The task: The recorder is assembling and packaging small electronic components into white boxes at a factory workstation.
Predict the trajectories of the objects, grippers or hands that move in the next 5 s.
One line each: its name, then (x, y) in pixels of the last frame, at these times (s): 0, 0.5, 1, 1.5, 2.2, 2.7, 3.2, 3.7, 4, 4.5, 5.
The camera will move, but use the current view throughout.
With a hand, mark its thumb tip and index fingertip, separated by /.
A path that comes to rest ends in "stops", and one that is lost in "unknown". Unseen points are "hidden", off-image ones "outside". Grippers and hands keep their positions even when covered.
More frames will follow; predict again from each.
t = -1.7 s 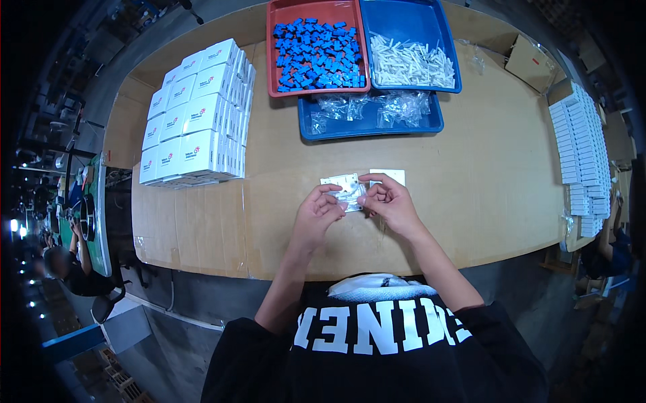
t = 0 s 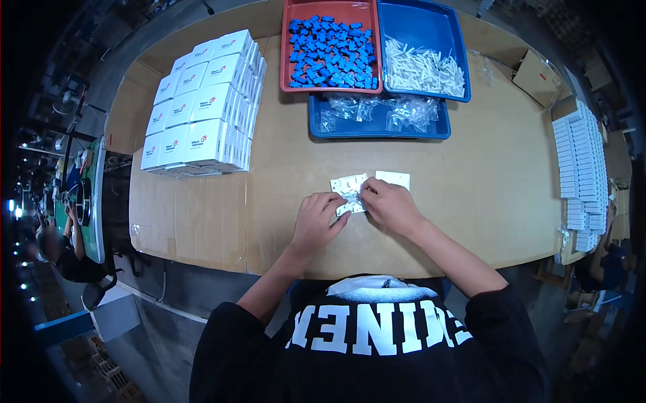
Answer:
small blue connector: hidden hidden hidden hidden (355, 25) (410, 63) (396, 135) (375, 155) (351, 179) (341, 183) (341, 181)
left hand: (346, 216)/(344, 202) (348, 213)/(334, 178) (351, 214)/(337, 181) stops
right hand: (367, 204)/(366, 198) (386, 153)/(383, 149) (373, 55)/(371, 47) (318, 29)/(317, 19) (354, 30)/(354, 18) (405, 77)/(425, 65) (412, 139)/(397, 122) (380, 165)/(377, 142) (357, 189)/(355, 171) (348, 190)/(344, 176) (347, 191)/(342, 179)

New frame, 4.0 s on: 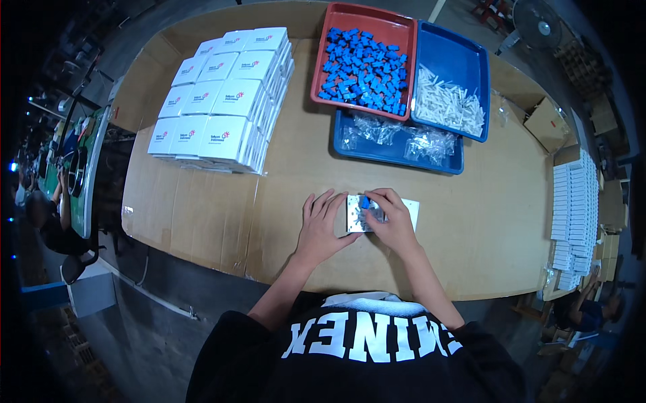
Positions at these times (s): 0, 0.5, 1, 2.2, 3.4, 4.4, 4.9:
small clear plastic bag of screws: (359, 219) hidden hidden (355, 205) (359, 228) (380, 238) (387, 239)
white square plastic box base: (362, 214) (362, 214) (362, 214) (357, 202) (358, 232) (378, 242) (385, 242)
white square box lid with logo: (406, 215) (406, 215) (406, 215) (400, 218) (449, 193) (441, 204) (438, 207)
small blue connector: (364, 203) (353, 205) (354, 203) (354, 185) (375, 244) (389, 262) (400, 258)
left hand: (358, 235)/(346, 195) (357, 236)/(347, 197) (356, 236)/(348, 197) (354, 228)/(342, 194) (343, 212)/(372, 210) (361, 224)/(384, 216) (372, 223)/(405, 230)
right hand: (368, 213)/(369, 195) (359, 213)/(357, 199) (358, 213)/(355, 201) (402, 234)/(405, 216) (471, 189)/(442, 167) (464, 195)/(431, 174) (461, 194)/(427, 178)

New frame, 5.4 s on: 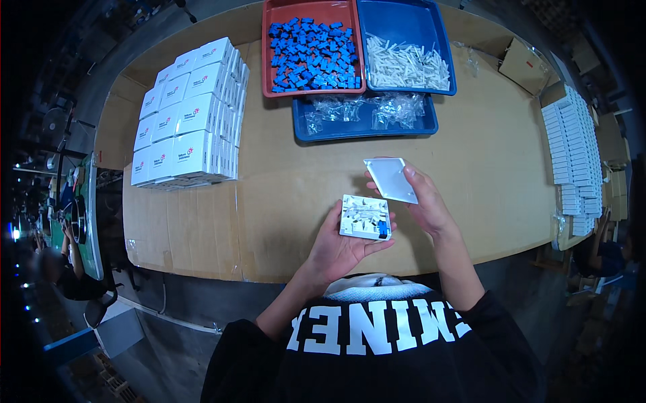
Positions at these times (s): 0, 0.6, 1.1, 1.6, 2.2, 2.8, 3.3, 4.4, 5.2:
white square box lid with logo: (391, 179) (373, 191) (376, 207) (378, 210) (387, 205) (374, 191) (363, 201) (357, 205) (368, 221)
right hand: (406, 166)/(378, 163) (379, 188)/(361, 179) (372, 222)/(360, 199) (377, 228)/(363, 203) (387, 218)/(371, 197) (383, 190)/(363, 179) (368, 208)/(354, 193) (359, 204)/(353, 207) (367, 241)/(356, 203)

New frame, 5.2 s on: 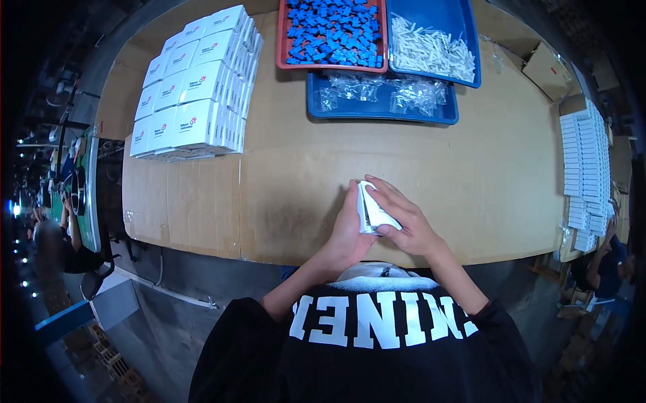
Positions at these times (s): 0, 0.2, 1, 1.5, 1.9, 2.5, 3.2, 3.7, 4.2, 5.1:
white square plastic box base: (365, 213) (365, 214) (382, 207) (379, 210) (377, 210) (374, 211) (375, 217) (394, 202) (394, 221) (387, 188)
white square box lid with logo: (378, 209) (378, 213) (402, 184) (385, 193) (378, 192) (371, 192) (384, 217) (392, 213) (394, 232) (383, 201)
left hand: (351, 183)/(383, 185) (351, 184)/(384, 187) (358, 181)/(398, 182) (356, 180)/(395, 180) (355, 182)/(391, 183) (355, 183)/(385, 186) (353, 182)/(391, 187) (397, 214)/(403, 185) (394, 241)/(409, 206) (371, 193)/(351, 150)
right hand: (375, 230)/(367, 189) (374, 238)/(367, 194) (416, 185)/(392, 162) (390, 202)/(373, 180) (381, 198)/(367, 183) (373, 193)/(362, 187) (377, 247)/(373, 199) (410, 205)/(401, 186) (409, 234)/(403, 210) (395, 214)/(399, 189)

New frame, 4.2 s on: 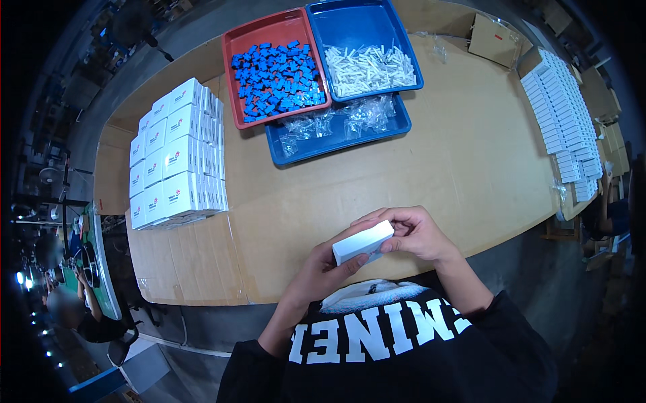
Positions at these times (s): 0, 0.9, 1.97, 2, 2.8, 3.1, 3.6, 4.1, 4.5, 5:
white square plastic box base: (363, 240) (351, 212) (360, 230) (360, 230) (358, 231) (361, 218) (362, 221) (359, 223) (356, 217) (359, 213)
white square box lid with logo: (365, 250) (350, 225) (363, 241) (363, 241) (359, 239) (361, 228) (362, 230) (360, 230) (362, 227) (360, 223)
left hand: (367, 258)/(373, 223) (334, 221)/(311, 187) (357, 251)/(352, 222) (357, 251)/(352, 222) (355, 248)/(353, 222) (351, 238)/(345, 217) (354, 240)/(349, 220) (359, 240)/(355, 223) (359, 229)/(349, 211) (357, 234)/(351, 215)
right hand: (381, 248)/(370, 228) (364, 233)/(363, 210) (374, 247)/(369, 220) (374, 247)/(369, 220) (371, 243)/(367, 220) (372, 229)/(368, 202) (367, 240)/(364, 218) (365, 235)/(363, 213) (366, 227)/(366, 204) (370, 225)/(369, 203)

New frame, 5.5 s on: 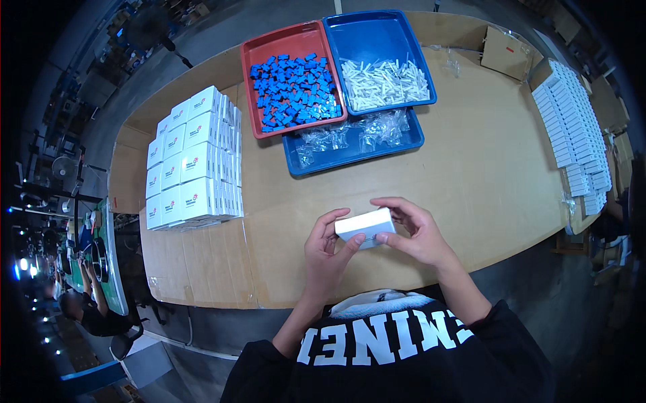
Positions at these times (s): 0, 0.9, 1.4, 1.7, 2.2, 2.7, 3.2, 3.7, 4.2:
white square plastic box base: (364, 224) (364, 227) (364, 237) (363, 224) (366, 211) (373, 227) (340, 241) (421, 263) (557, 208)
white square box lid with logo: (367, 235) (367, 236) (365, 245) (366, 234) (366, 218) (370, 233) (342, 245) (422, 262) (557, 208)
left hand: (360, 236)/(348, 211) (360, 240)/(353, 220) (363, 247)/(356, 231) (354, 248)/(358, 241) (359, 239)/(323, 197) (359, 244)/(348, 211) (341, 251)/(330, 235) (395, 276)/(397, 255) (391, 266)/(393, 255)
right hand: (380, 232)/(378, 203) (383, 233)/(381, 206) (379, 243)/(374, 229) (381, 243)/(373, 237) (378, 217)/(377, 201) (381, 227)/(363, 228) (391, 234)/(375, 223) (427, 263)/(427, 249) (559, 214)/(560, 208)

